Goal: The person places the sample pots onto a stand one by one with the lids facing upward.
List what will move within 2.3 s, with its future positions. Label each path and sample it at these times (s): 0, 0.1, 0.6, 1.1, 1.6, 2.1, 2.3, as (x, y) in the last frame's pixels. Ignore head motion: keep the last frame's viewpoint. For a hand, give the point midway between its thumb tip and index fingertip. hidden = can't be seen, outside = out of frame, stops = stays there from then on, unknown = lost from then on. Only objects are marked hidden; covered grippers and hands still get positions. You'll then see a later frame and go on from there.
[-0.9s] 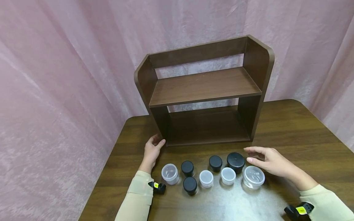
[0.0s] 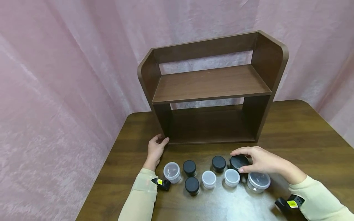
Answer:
large black sample pot: (239, 164) (239, 163) (240, 161) (235, 145) (228, 133) (217, 116) (208, 105)
right hand: (232, 162) (232, 163) (233, 160) (231, 144) (227, 131) (216, 114) (208, 104)

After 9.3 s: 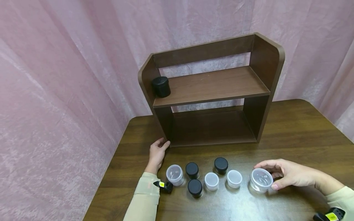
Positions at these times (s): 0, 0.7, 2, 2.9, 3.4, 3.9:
large clear sample pot: (261, 180) (258, 174) (254, 153) (241, 141) (225, 130) (198, 108)
right hand: (261, 177) (259, 170) (254, 147) (241, 137) (224, 126) (198, 105)

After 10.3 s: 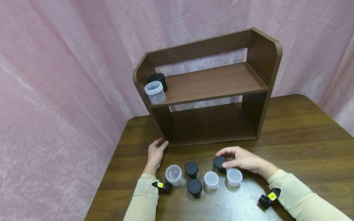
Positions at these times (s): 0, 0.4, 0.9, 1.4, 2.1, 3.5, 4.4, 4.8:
small black sample pot: (220, 164) (220, 163) (220, 163) (220, 163) (220, 161) (224, 141) (204, 97) (189, 85)
right hand: (217, 161) (218, 161) (218, 161) (219, 161) (220, 159) (223, 139) (204, 93) (188, 80)

